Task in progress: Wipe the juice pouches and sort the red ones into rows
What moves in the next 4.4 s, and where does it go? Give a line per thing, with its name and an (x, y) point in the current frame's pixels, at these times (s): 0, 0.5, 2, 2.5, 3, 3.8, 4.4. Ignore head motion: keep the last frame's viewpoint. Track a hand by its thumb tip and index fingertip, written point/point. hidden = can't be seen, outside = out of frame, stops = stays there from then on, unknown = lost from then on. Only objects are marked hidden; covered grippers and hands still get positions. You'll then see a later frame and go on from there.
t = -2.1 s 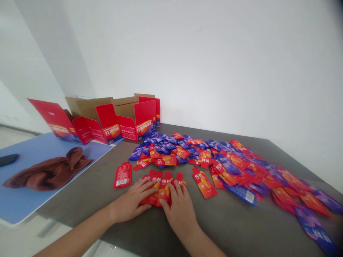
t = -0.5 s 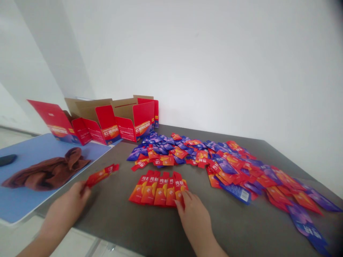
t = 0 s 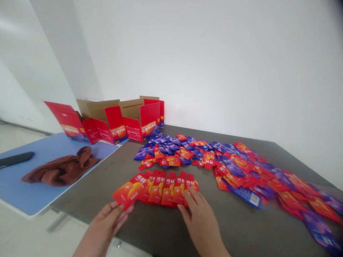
red juice pouch: (130, 191) (148, 205) (133, 183) (136, 181) (138, 180) (137, 180) (136, 182)
red juice pouch: (147, 163) (147, 163) (145, 161) (163, 198) (202, 193) (171, 208) (126, 177)
left hand: (126, 205)/(124, 203) (144, 212)/(143, 209) (149, 156)/(148, 156) (152, 195)/(158, 182) (139, 185)/(142, 178) (141, 191)/(146, 183) (124, 174)/(124, 178)
right hand: (180, 206)/(181, 195) (167, 206)/(166, 207) (194, 201)/(191, 205) (171, 211)/(170, 190) (209, 198)/(205, 197) (172, 212)/(173, 210) (175, 211)/(174, 205)

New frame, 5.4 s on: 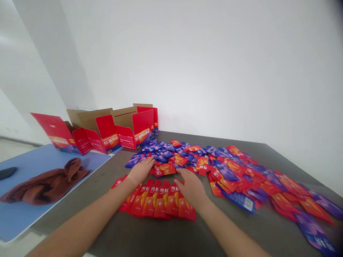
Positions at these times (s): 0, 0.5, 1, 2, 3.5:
red juice pouch: (147, 160) (111, 191) (116, 191) (94, 235) (96, 221)
red juice pouch: (167, 169) (161, 170) (168, 196) (121, 250) (114, 225)
left hand: (147, 167)/(155, 161) (104, 197)/(109, 182) (120, 201)/(132, 195) outside/(91, 245) (79, 242)/(97, 226)
right hand: (178, 181)/(176, 173) (163, 175)/(165, 165) (168, 204)/(176, 189) outside/(129, 232) (108, 256)/(123, 222)

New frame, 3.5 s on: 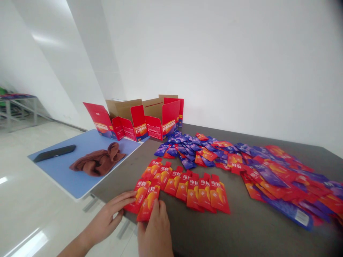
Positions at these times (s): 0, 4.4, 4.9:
red juice pouch: (219, 195) (219, 195) (225, 191)
red juice pouch: (138, 196) (145, 181) (144, 185)
pile of red and purple pouches: (269, 174) (250, 156) (270, 168)
left hand: (124, 210)/(136, 201) (147, 214)/(153, 193) (154, 202)/(159, 184)
right hand: (146, 227)/(156, 202) (194, 149)/(194, 145) (202, 211)/(199, 191)

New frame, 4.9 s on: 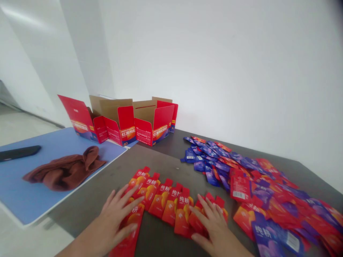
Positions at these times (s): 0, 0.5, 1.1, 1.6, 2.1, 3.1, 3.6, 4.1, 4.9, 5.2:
red juice pouch: (160, 199) (160, 199) (151, 178) (152, 173) (152, 173) (152, 173) (156, 170) (158, 169) (154, 172) (154, 172)
red juice pouch: (171, 206) (171, 206) (158, 181) (160, 176) (160, 176) (160, 176) (162, 175) stops
red juice pouch: (184, 213) (162, 184) (167, 181) (171, 180) stops
red juice pouch: (201, 213) (176, 180) (179, 179) (182, 179) (182, 179) (182, 179) (182, 178) (184, 181) (182, 184) (183, 185)
red juice pouch: (219, 212) (189, 181) (192, 181) (194, 182) (194, 182) (194, 182) (194, 182) (196, 183) (194, 182) (195, 187)
red juice pouch: (148, 191) (145, 170) (143, 168) (146, 165) stops
red juice pouch: (138, 180) (137, 164) (134, 162) (138, 159) (136, 160) stops
red juice pouch: (124, 207) (122, 185) (116, 176) (116, 176) (118, 177) (116, 188) stops
red juice pouch: (130, 227) (127, 193) (124, 187) (124, 187) (130, 184) (133, 198) stops
left hand: (135, 226)/(143, 202) (139, 187)/(145, 176) (154, 201)/(161, 187) (145, 171)/(150, 164) (132, 183)/(129, 170) (141, 169)/(143, 163) (159, 186)/(163, 176) (159, 184)/(163, 175) (166, 190)/(174, 188) (161, 187)/(169, 182)
right hand: (192, 237)/(189, 209) (164, 199)/(163, 184) unknown

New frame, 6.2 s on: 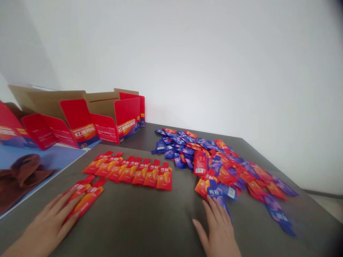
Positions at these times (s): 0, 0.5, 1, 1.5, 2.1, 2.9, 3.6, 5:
red juice pouch: (72, 194) (63, 202) (63, 202) (63, 202) (66, 200) (72, 200) (72, 200) (65, 203)
red juice pouch: (87, 200) (80, 206) (80, 206) (80, 206) (81, 206) (88, 204) (85, 208) (85, 203)
red juice pouch: (205, 186) (205, 186) (202, 203) (116, 232) (95, 217) stops
red juice pouch: (200, 163) (200, 163) (200, 163) (200, 165) (132, 207) (111, 214) (114, 215) (118, 212)
left hand: (74, 211)/(84, 192) (183, 203)/(184, 187) (195, 205)/(194, 205) (109, 238)/(103, 252) (74, 214)/(72, 201) (77, 213)/(88, 200) (74, 213)/(85, 196) (87, 218)/(94, 205)
right hand: (194, 221)/(202, 203) (199, 207)/(205, 195) (215, 198)/(210, 197) (203, 168)/(204, 175) (132, 216)/(133, 220) outside/(93, 234) outside/(96, 232) outside/(98, 227)

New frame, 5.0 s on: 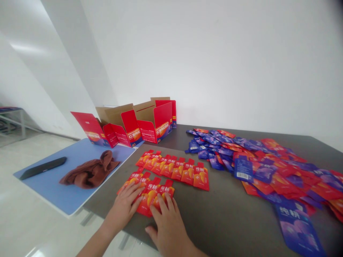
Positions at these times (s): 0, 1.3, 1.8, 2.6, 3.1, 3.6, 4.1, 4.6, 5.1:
red juice pouch: (250, 188) (251, 185) (224, 220) (198, 187) (217, 218) (197, 231) (178, 209) (178, 208) (177, 205)
red juice pouch: hidden hidden (288, 186) (282, 186) (334, 187) (234, 223) (207, 221) (196, 219) (194, 220)
right hand: (144, 229)/(150, 206) (266, 188)/(258, 185) unknown

